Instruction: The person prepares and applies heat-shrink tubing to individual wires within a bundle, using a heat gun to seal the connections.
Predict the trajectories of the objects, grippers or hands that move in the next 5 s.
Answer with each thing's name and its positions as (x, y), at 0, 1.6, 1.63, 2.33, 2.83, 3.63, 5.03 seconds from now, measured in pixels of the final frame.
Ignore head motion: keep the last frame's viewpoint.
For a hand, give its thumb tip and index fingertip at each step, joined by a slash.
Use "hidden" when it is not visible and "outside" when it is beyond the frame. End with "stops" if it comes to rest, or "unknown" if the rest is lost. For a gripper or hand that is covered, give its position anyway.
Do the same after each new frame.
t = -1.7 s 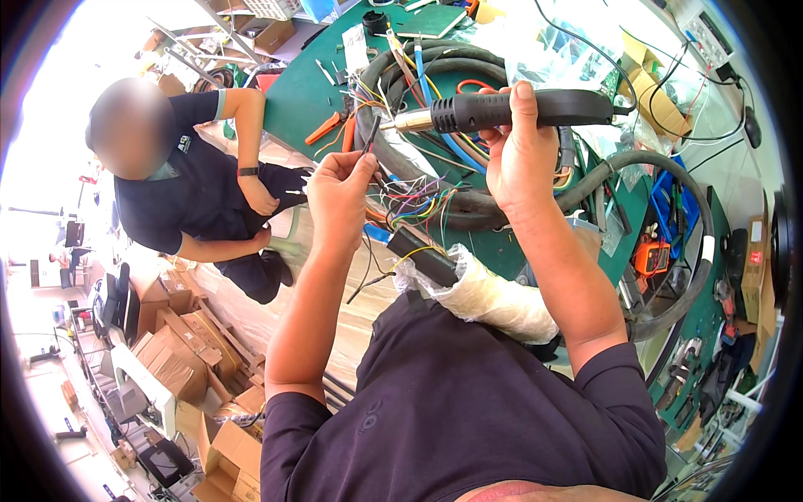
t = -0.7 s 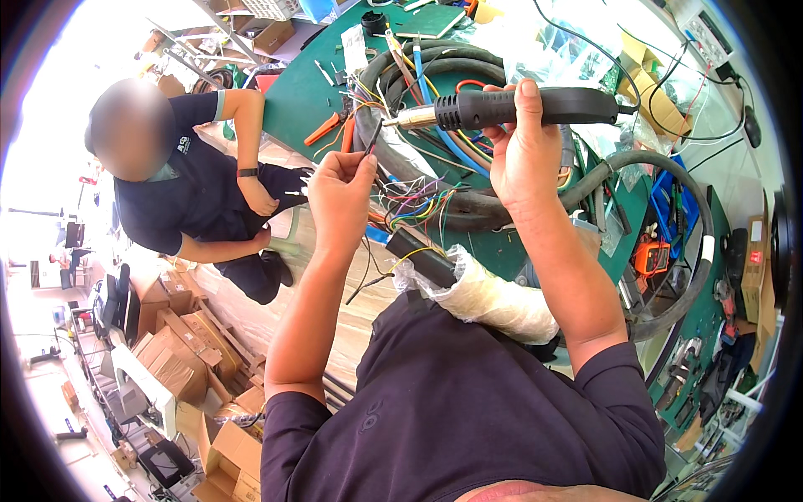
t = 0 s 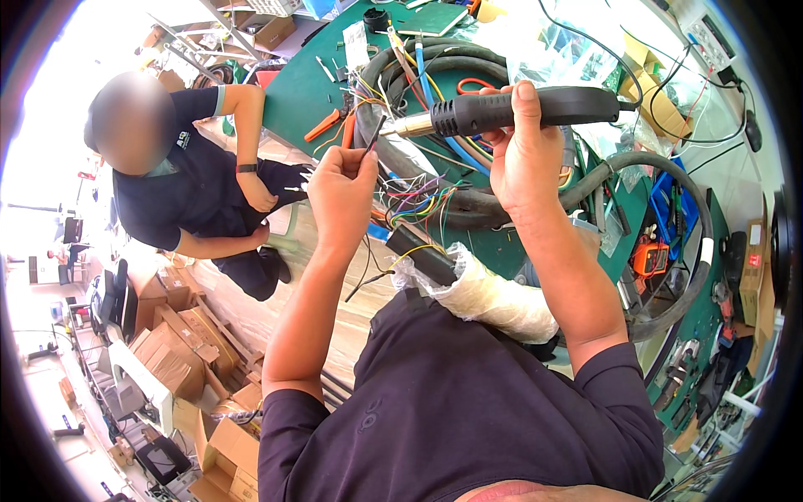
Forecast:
black heat gun: (508, 110) (537, 105) (540, 105) (531, 106) (527, 109) (527, 107) (540, 91)
wire with black heat-shrink tubing: (376, 132) (380, 147) (380, 148) (377, 142) (380, 139) (379, 139) (348, 180)
left hand: (372, 154)/(366, 161) (375, 166)/(370, 157) (374, 167)/(369, 159) (373, 163)/(368, 157) (373, 159)/(370, 156) (373, 159)/(370, 157) (343, 199)/(341, 201)
right hand: (526, 85)/(503, 91) (581, 80)/(553, 85) (584, 79)/(556, 84) (576, 81)/(546, 84) (569, 83)/(541, 86) (568, 82)/(542, 85) (588, 49)/(566, 56)

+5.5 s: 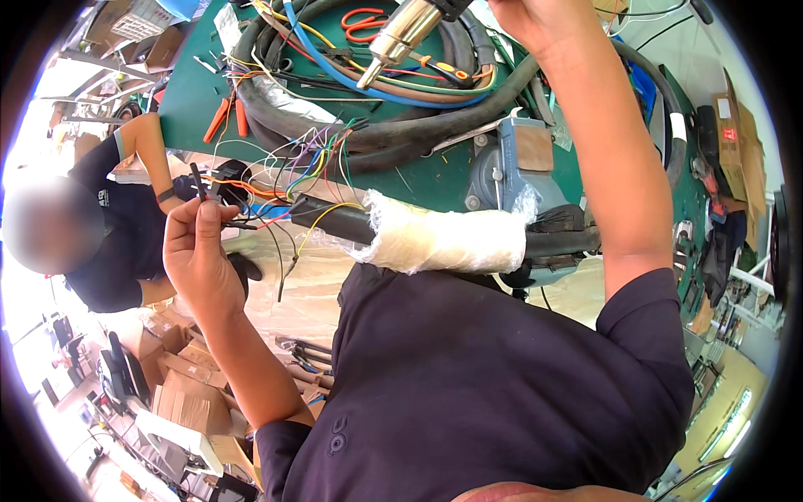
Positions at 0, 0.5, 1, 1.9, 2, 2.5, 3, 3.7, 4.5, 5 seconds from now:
black heat gun: (420, 20) outside (373, 16) (397, 94) (403, 107) (388, 124) (392, 126) (386, 130) (389, 88) (395, 80)
wire with black heat-shrink tubing: (198, 181) (194, 220) (293, 224) (308, 222) (310, 221) (311, 222) (311, 222) (311, 225) (283, 210) (280, 200)
left hand: (203, 204)/(206, 206) (203, 238)/(209, 238) (279, 247)/(271, 244) (295, 238)/(291, 239) (297, 237)/(293, 239) (299, 238)/(295, 242) (298, 240)/(293, 241) (297, 241)/(293, 245) (271, 230)/(270, 226) (268, 224)/(266, 217)
right hand: outside outside outside (409, 28)/(402, 46) (419, 39)/(410, 60) (392, 71)/(391, 100) (403, 70)/(398, 95) (391, 77)/(390, 106) (436, 7)/(413, 30) (440, 4)/(417, 28)

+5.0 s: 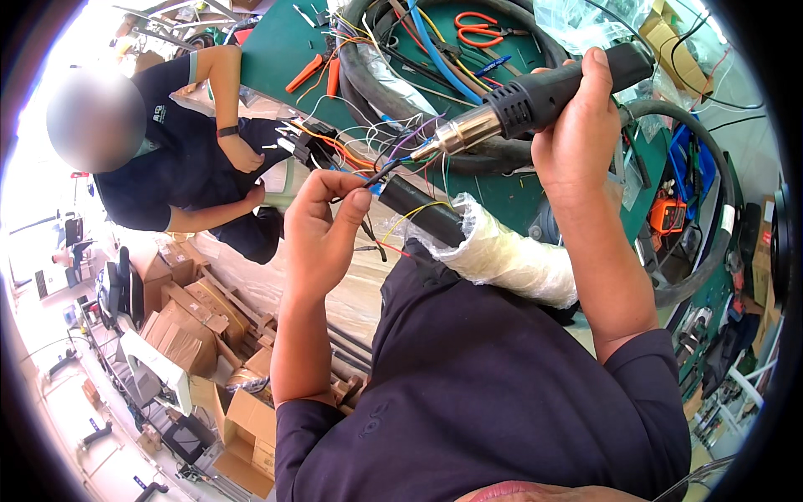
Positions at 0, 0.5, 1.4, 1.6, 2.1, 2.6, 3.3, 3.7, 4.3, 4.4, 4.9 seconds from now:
black heat gun: (532, 102) (532, 80) (525, 77) (528, 76) (529, 80) (532, 79) (533, 80) (533, 80) (529, 82) (531, 82) (514, 131)
wire with black heat-shrink tubing: (383, 172) (363, 151) (373, 141) (372, 140) (373, 144) (363, 147) (363, 142) (376, 128) (380, 137) (381, 136) (393, 179)
left hand: (365, 191)/(360, 184) (350, 177)/(347, 168) (351, 168)/(349, 156) (351, 167)/(347, 156) (349, 167)/(347, 155) (348, 171)/(347, 146) (347, 165)/(355, 164) (345, 159)/(358, 160) (346, 162)/(360, 167) (345, 163)/(359, 167) (355, 199)/(349, 200)
right hand: (597, 53)/(564, 62) (599, 42)/(565, 50) (594, 40)/(555, 52) (598, 39)/(562, 51) (599, 41)/(566, 52) (600, 41)/(565, 51) (600, 45)/(562, 51) (599, 45)/(561, 51) (597, 45)/(561, 55) (597, 45)/(563, 56) (563, 83)/(537, 97)

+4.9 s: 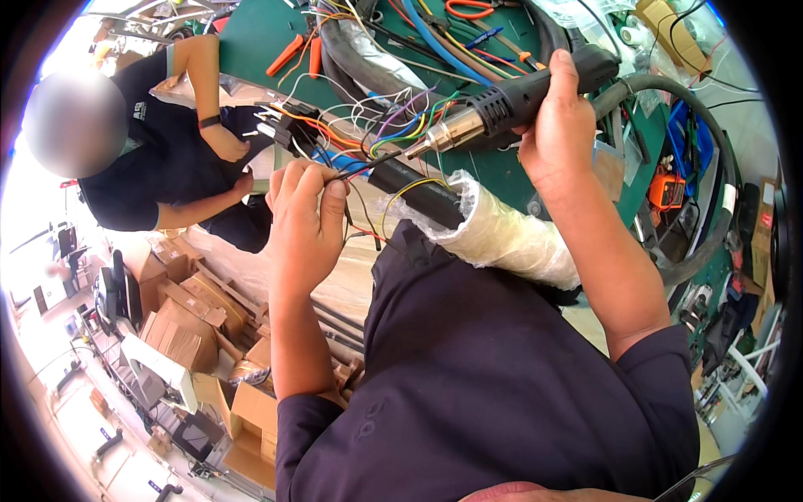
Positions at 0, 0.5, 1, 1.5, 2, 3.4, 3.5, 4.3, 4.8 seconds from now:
black heat gun: (512, 103) (488, 121) (482, 126) (503, 129) (557, 55) (535, 34) (544, 29) (527, 22) (520, 26)
wire with black heat-shrink tubing: (381, 159) (384, 178) (384, 178) (380, 179) (334, 139) (323, 118) (316, 109) (350, 115) (352, 117)
left hand: (342, 184)/(335, 185) (347, 199)/(342, 197) (349, 200)/(343, 198) (348, 200)/(341, 199) (307, 169)/(325, 163) (304, 156)/(326, 154) (301, 151)/(325, 150) (317, 157)/(336, 155) (316, 154)/(338, 155)
right hand: (564, 51)/(535, 66) (515, 73)/(497, 98) (506, 84)/(491, 108) (529, 90)/(515, 106) (626, 25)/(594, 27) outside outside outside outside

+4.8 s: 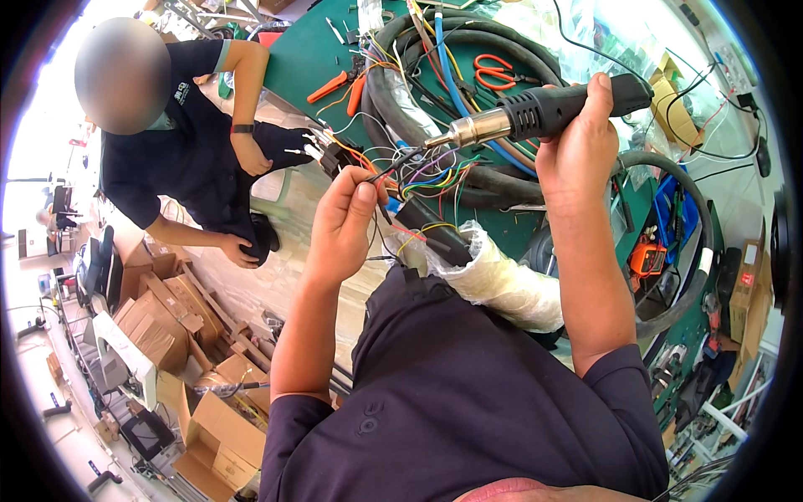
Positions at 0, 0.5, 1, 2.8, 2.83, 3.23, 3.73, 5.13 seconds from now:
black heat gun: (542, 112) (514, 131) (523, 126) (531, 134) (531, 134) (528, 134) (545, 130) (562, 129)
wire with black heat-shrink tubing: (403, 159) (382, 126) (378, 117) (390, 116) (390, 116) (391, 115) (396, 121) (409, 135)
left hand: (368, 183)/(383, 188) (361, 161)/(378, 166) (359, 153)/(378, 157) (370, 155)/(381, 160) (371, 155)/(381, 160) (371, 154)/(382, 161) (382, 161)/(379, 160) (389, 170)/(384, 162)
right hand: (608, 78)/(570, 83) (573, 108)/(543, 113) (565, 126)/(553, 109) (563, 147)/(568, 102) (562, 148)/(568, 103) (559, 150)/(563, 101) (579, 139)/(581, 97) (599, 135)/(600, 90)

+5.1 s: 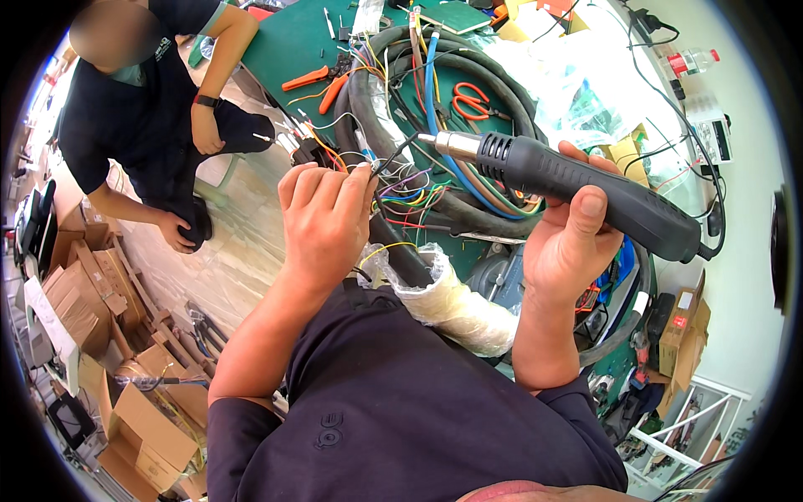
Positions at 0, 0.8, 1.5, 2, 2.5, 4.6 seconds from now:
right hand: (597, 193)/(597, 151) (570, 200)/(586, 161) (571, 199)/(587, 159) unknown

